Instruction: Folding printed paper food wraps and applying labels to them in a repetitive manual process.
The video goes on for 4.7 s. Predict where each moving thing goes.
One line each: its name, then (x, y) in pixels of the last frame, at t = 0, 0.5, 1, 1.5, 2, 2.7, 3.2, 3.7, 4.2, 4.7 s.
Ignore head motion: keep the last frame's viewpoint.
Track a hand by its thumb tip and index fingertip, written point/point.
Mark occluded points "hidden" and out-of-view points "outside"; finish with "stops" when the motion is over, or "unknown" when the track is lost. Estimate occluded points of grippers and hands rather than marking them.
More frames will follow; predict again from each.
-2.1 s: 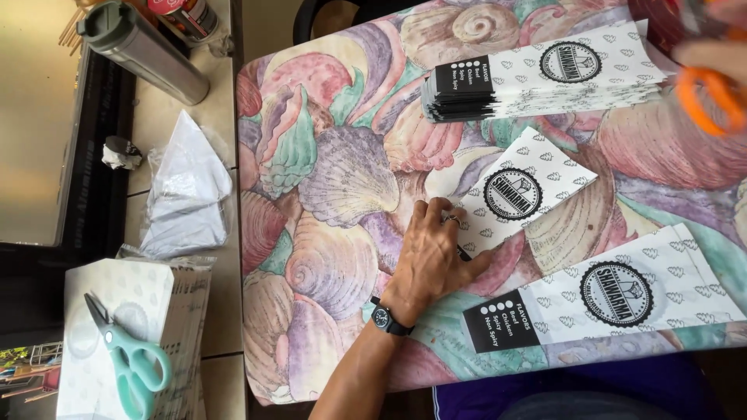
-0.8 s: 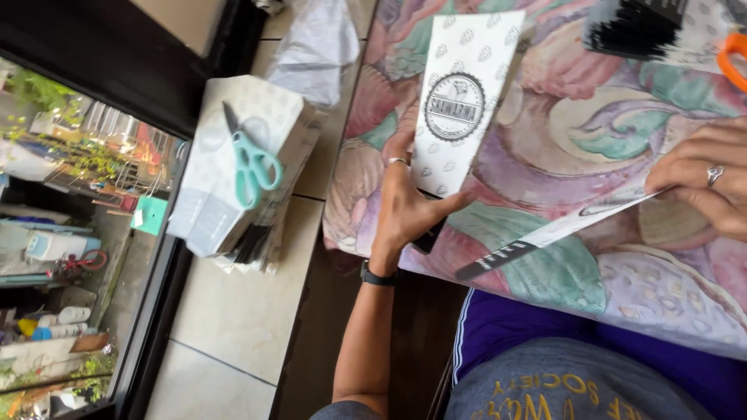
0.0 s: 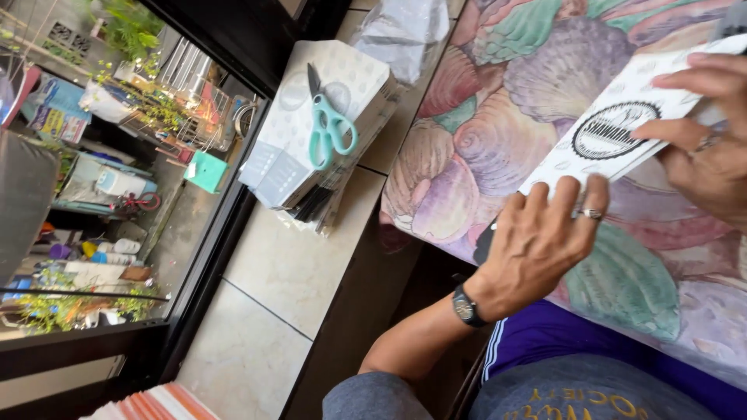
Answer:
teal scissors: (326, 120) (326, 120) (319, 115) (358, 92) (410, 68) (436, 64) (445, 59) (449, 60) (438, 60) (371, 104)
folded shawarma wrap: (601, 169) (508, 244) stops
folded shawarma wrap: (607, 140) (570, 177) (538, 209) stops
wide printed shawarma wrap sheet: (313, 120) (313, 120) (313, 120) (305, 116) (311, 113) (310, 112) (312, 110) (312, 110) (287, 104) (290, 98)
left hand: (557, 202)/(589, 176) (357, 160)/(352, 151) (334, 174)/(319, 153) (327, 167)/(318, 157) (325, 167)/(319, 159) (314, 160)/(301, 184) (328, 158)/(318, 167) (324, 172)/(313, 154) (290, 148)/(288, 142) (283, 146)/(290, 130)

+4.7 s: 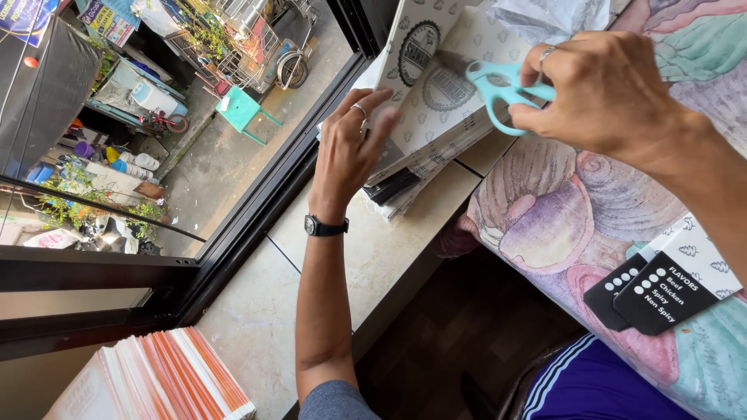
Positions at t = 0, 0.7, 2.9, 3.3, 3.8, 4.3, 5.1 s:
teal scissors: (496, 89) (430, 70) stops
wide printed shawarma wrap sheet: (409, 58) (700, 220) outside outside outside outside outside
left hand: (382, 113)/(391, 95) (525, 296)/(541, 277) outside outside outside outside outside
right hand: (506, 99)/(532, 85) outside unknown

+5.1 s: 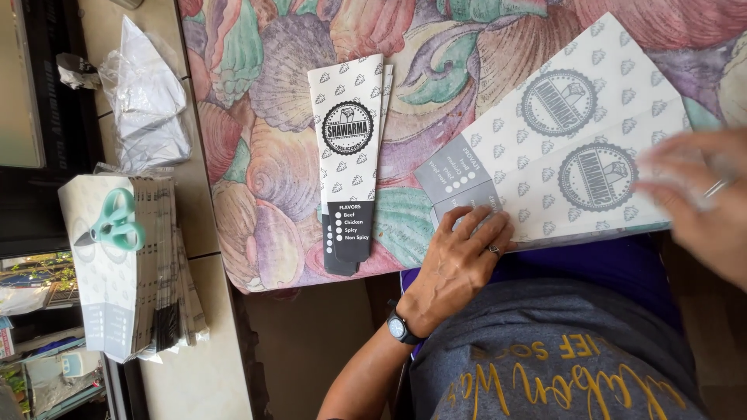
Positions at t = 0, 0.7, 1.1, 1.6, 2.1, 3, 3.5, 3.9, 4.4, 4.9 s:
left hand: (510, 239)/(507, 229) (512, 241)/(508, 230) (512, 239)/(508, 232) (507, 240)/(503, 228) (499, 239)/(496, 226) (498, 242)/(494, 228) (466, 248)/(461, 243) (465, 242)/(461, 243) (468, 243)/(461, 250) (478, 251)/(501, 240)
right hand: (634, 179)/(652, 155) (576, 229)/(574, 219) (573, 210)/(580, 216) (569, 213)/(571, 221) (561, 222)/(566, 219) (534, 215)/(546, 230) (540, 225)/(541, 231) (548, 227)/(547, 225) (543, 233)/(551, 226) (544, 227)/(553, 225)

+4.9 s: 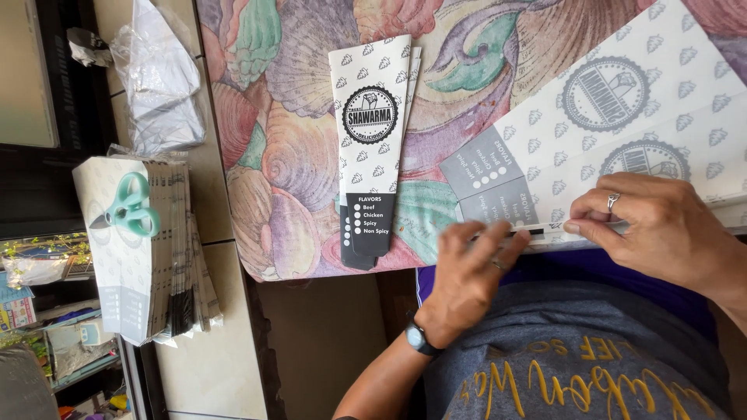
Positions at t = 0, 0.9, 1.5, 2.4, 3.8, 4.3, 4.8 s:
wide printed shawarma wrap sheet: (612, 140) (601, 141) (601, 144) (597, 143) (592, 149) (599, 148) (602, 147)
left hand: (498, 244)/(523, 233) (543, 268)/(571, 228) (499, 246)/(575, 225) (490, 236)/(568, 223) (503, 246)/(566, 226) (513, 250)/(568, 226) (509, 248)/(570, 228)
right hand: (569, 220)/(580, 219) (613, 216)/(625, 216) (668, 217)/(670, 205) (703, 200)/(715, 203) unknown

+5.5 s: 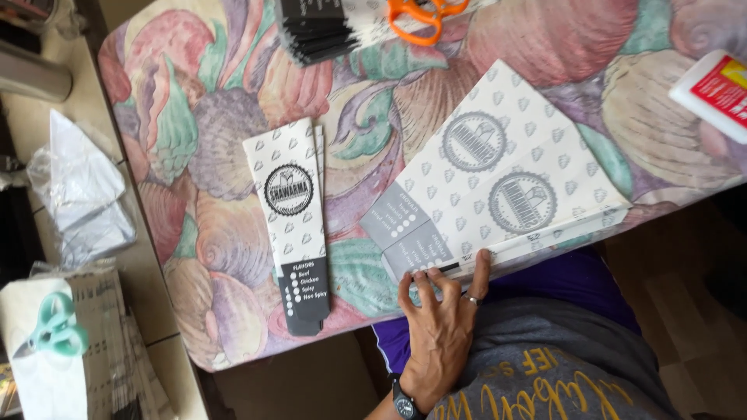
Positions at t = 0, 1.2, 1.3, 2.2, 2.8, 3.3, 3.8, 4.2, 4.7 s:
wide printed shawarma wrap sheet: (493, 181) (489, 179) (486, 176) (483, 176) (485, 176) (480, 182) (473, 183) (479, 173) (465, 139)
small round white cap: hidden (554, 241) (494, 261) (418, 273) (389, 278) (352, 286) stops
left hand: (435, 286)/(484, 253) (466, 284)/(478, 256) (488, 292)/(468, 253) (444, 281)/(421, 274) (410, 289)/(399, 279) (414, 278)/(422, 283) (433, 267)/(433, 270) (471, 289)/(456, 265) (478, 287)/(454, 264)
right hand: (676, 193)/(674, 158) (563, 247)/(556, 228) (504, 265)/(494, 240) (512, 240)/(512, 241) (520, 246)/(516, 245) (508, 247)/(506, 244) (496, 240)/(503, 245) (502, 232)/(506, 238) (504, 213)/(504, 208)

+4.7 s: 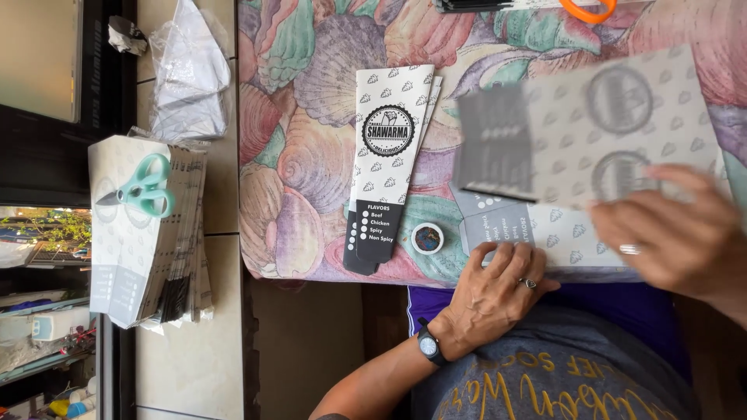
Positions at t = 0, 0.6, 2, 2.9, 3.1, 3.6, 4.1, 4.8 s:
wide printed shawarma wrap sheet: (589, 134) (597, 155) (615, 182) (602, 191) (606, 189) (612, 194) (603, 191) (606, 194)
left hand: (560, 280)/(539, 252) (531, 141)/(507, 116) (543, 260)/(539, 204) (509, 230)/(524, 211) (497, 226)/(519, 206) (512, 233)/(524, 222) (497, 225)/(515, 214) (501, 222)/(519, 212)
right hand: (602, 220)/(603, 217) (574, 210)/(576, 216) (613, 220)/(613, 228) (621, 219)/(620, 225) (623, 221)/(620, 219) (628, 226)/(626, 229) (632, 222)/(627, 227) (636, 225)/(639, 230)

